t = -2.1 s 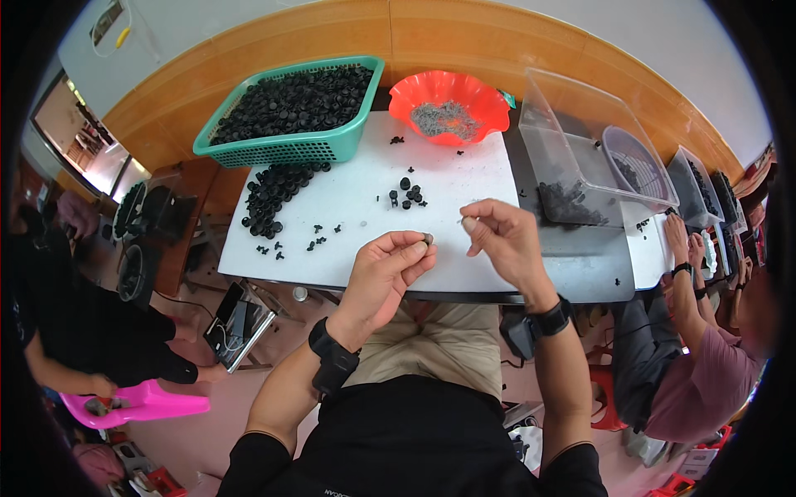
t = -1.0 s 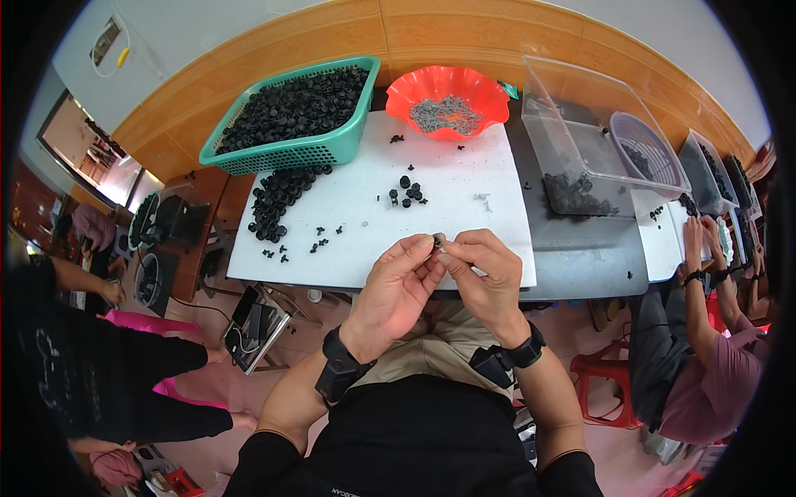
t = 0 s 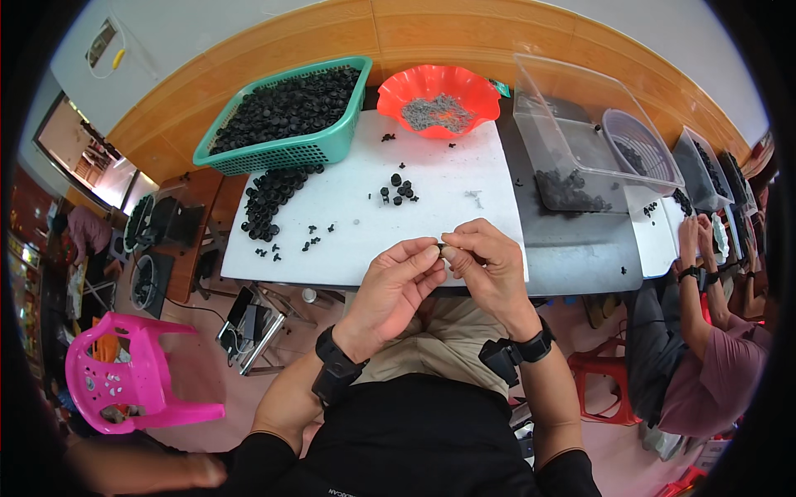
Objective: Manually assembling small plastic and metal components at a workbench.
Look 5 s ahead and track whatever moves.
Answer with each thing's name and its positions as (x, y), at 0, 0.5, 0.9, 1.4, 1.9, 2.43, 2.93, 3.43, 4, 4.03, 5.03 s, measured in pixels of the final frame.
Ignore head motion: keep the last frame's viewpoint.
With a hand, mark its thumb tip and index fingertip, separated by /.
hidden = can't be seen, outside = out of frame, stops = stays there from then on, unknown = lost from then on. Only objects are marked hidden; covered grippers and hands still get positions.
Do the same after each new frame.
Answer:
small black plastic wheel piece: (442, 247) (444, 250) (447, 251) (447, 254) (448, 251) (451, 256) (451, 257) (464, 243) (477, 241) (477, 241) (477, 247)
left hand: (427, 250)/(434, 241) (429, 251)/(434, 245) (432, 251)/(434, 251) (430, 250)/(440, 237) (433, 250)/(444, 240) (435, 255)/(440, 247) (433, 252)/(442, 247) (398, 222)/(393, 212) (296, 220)/(291, 211) (294, 226)/(289, 217) (278, 239)/(273, 226)
right hand: (448, 252)/(445, 239) (446, 266)/(444, 240) (443, 264)/(445, 237) (442, 265)/(444, 236) (449, 260)/(451, 245) (449, 268)/(453, 248) (448, 267)/(454, 249) (458, 255)/(465, 237) (473, 251)/(476, 236) stops

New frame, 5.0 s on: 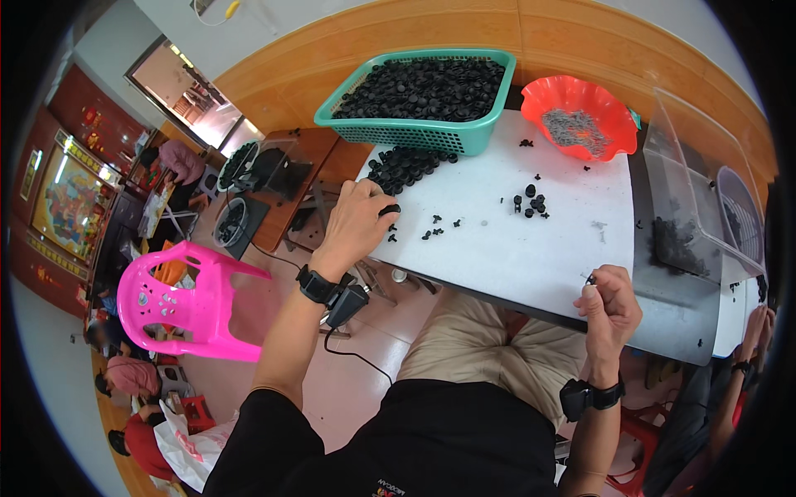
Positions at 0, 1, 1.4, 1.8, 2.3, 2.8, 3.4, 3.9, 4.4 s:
small black plastic wheel piece: (591, 281) (588, 278) (581, 280) (573, 282) (562, 287) (554, 290) (548, 293) (550, 295) (553, 298)
thin grey metal pin: (583, 276) (580, 274) (573, 277) (565, 278) (555, 284) hidden hidden hidden hidden
round black plastic cap: hidden (466, 239) (498, 250) (518, 259) (536, 279) (538, 283) (542, 290) (546, 291) (550, 294)
left hand: (394, 218)/(392, 203) (463, 254)/(467, 233) (488, 257)/(495, 239) (508, 265)/(516, 247) (525, 283)/(537, 266) (524, 280)/(540, 270) (526, 287)/(540, 278) (532, 288)/(545, 280) (538, 292)/(550, 285)
right hand: (586, 287)/(592, 276) (582, 286)/(588, 272) (573, 290)/(581, 275) (565, 291)/(574, 277) (556, 297)/(565, 281) (549, 301)/(558, 282) (545, 303)/(555, 285) (548, 305)/(560, 288) (552, 306)/(562, 295)

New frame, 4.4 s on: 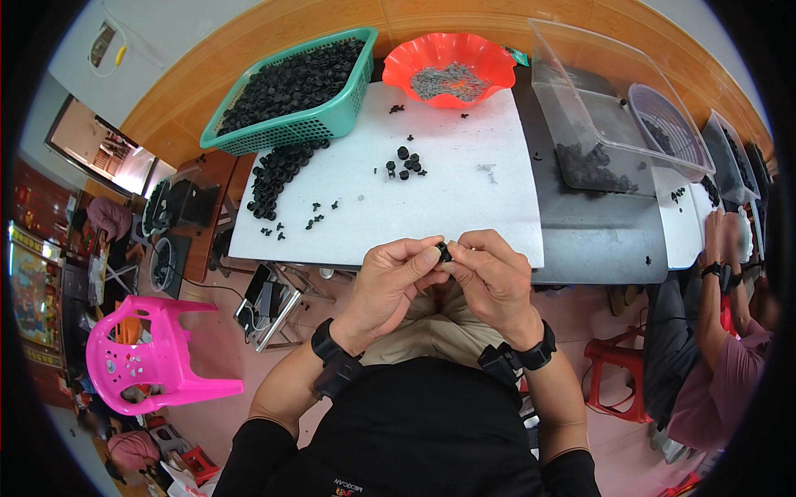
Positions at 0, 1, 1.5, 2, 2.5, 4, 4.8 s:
small black plastic wheel piece: (446, 255) (455, 265) (459, 268) (457, 279) (458, 282) (399, 98) hidden
round black plastic cap: (442, 251) (452, 263) (457, 268) (456, 279) (457, 282) (399, 98) hidden
left hand: (428, 252)/(441, 242) (443, 265)/(456, 253) (446, 271)/(450, 262) (447, 278)/(443, 260) (447, 279)/(444, 262) (406, 107)/(398, 98) (312, 102)/(309, 96)
right hand: (447, 263)/(451, 249) (454, 271)/(465, 267) (457, 279)/(454, 253) (453, 296)/(447, 265) (451, 296)/(450, 273) (466, 257)/(464, 246) (473, 246)/(471, 239)

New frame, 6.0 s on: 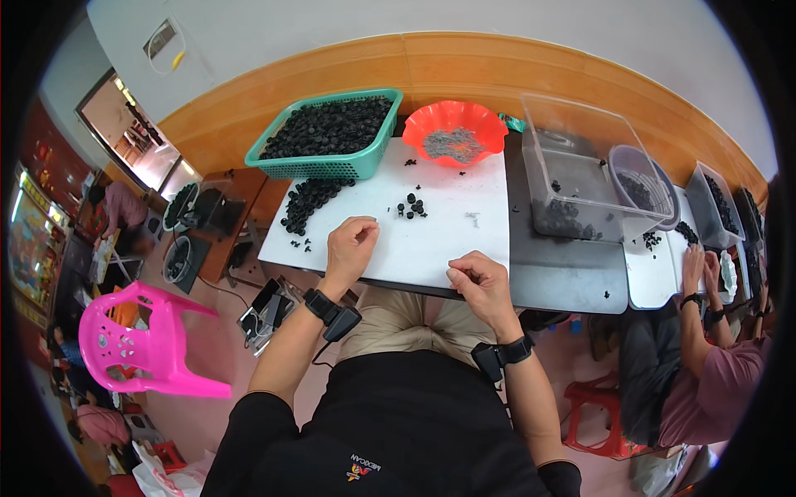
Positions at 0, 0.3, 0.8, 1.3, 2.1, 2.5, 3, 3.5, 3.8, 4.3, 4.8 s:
small black plastic wheel piece: hidden hidden hidden (412, 216) (413, 216) (408, 227) (400, 244) (406, 249) stops
left hand: (375, 231)/(374, 225) (378, 234)/(377, 228) (378, 235)/(376, 230) (385, 239)/(382, 231) (388, 240)/(384, 233) (390, 244)/(388, 236) (392, 245)/(400, 244) (398, 249)/(406, 247) stops
right hand: (450, 272)/(449, 268) (448, 274)/(446, 269) (446, 274)/(445, 270) (449, 275)/(449, 272) (417, 227)/(416, 213) (423, 229)/(426, 225) (398, 258)/(401, 248) (464, 234)/(460, 223) (492, 216)/(483, 207) (493, 215)/(487, 211) (439, 252)/(436, 243)

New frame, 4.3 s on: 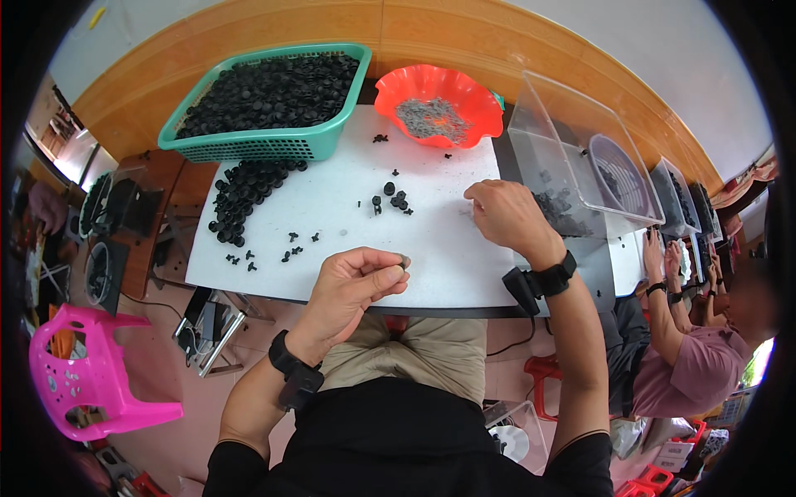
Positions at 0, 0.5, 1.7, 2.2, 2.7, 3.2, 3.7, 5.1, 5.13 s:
small black plastic wheel piece: (404, 262) (405, 261) (408, 270) (414, 273) (411, 268) (413, 265) (414, 266) (440, 262) (442, 262)
thin grey metal pin: hidden (433, 260) (416, 275) hidden hidden hidden hidden (430, 258) (432, 258)
left hand: (394, 272)/(400, 261) (393, 266)/(401, 254) (397, 277)/(398, 266) (403, 272)/(404, 264) (397, 266)/(410, 256) (396, 263)/(404, 254) (398, 261)/(404, 255) (243, 244)/(237, 240) (243, 244)/(237, 239)
right hand: (487, 209)/(478, 203) (441, 264)/(438, 253) (420, 283)/(413, 267) (410, 285)/(410, 259) (410, 281)/(418, 263) (412, 275)/(421, 259) (413, 275)/(420, 260) (435, 272)/(443, 257) (435, 272)/(443, 258)

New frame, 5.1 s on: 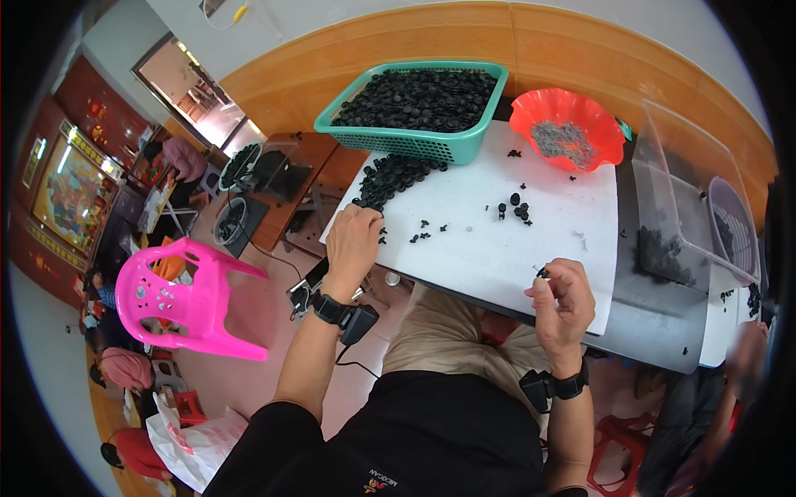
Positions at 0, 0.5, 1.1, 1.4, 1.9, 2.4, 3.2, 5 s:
small black plastic wheel piece: (544, 272) (539, 276) (530, 263) (527, 261) (519, 268) (502, 272) (503, 277) (511, 285)
thin grey metal pin: (536, 267) (533, 270) (522, 257) (519, 255) hidden hidden hidden hidden
round black plastic cap: hidden (450, 239) (511, 272) (513, 274) (498, 267) (495, 267) (498, 273) (507, 281)
left hand: (379, 222)/(375, 217) (450, 247)/(445, 232) (503, 279)/(509, 264) (501, 279)/(514, 262) (483, 270)/(494, 257) (478, 267)/(492, 255) (485, 275)/(498, 262) (497, 284)/(507, 273)
right hand: (536, 281)/(546, 269) (533, 284)/(543, 270) (522, 273)/(534, 256) (518, 268)/(531, 253) (510, 276)/(520, 261) (498, 280)/(506, 263) (501, 286)/(507, 269) (514, 293)/(518, 278)

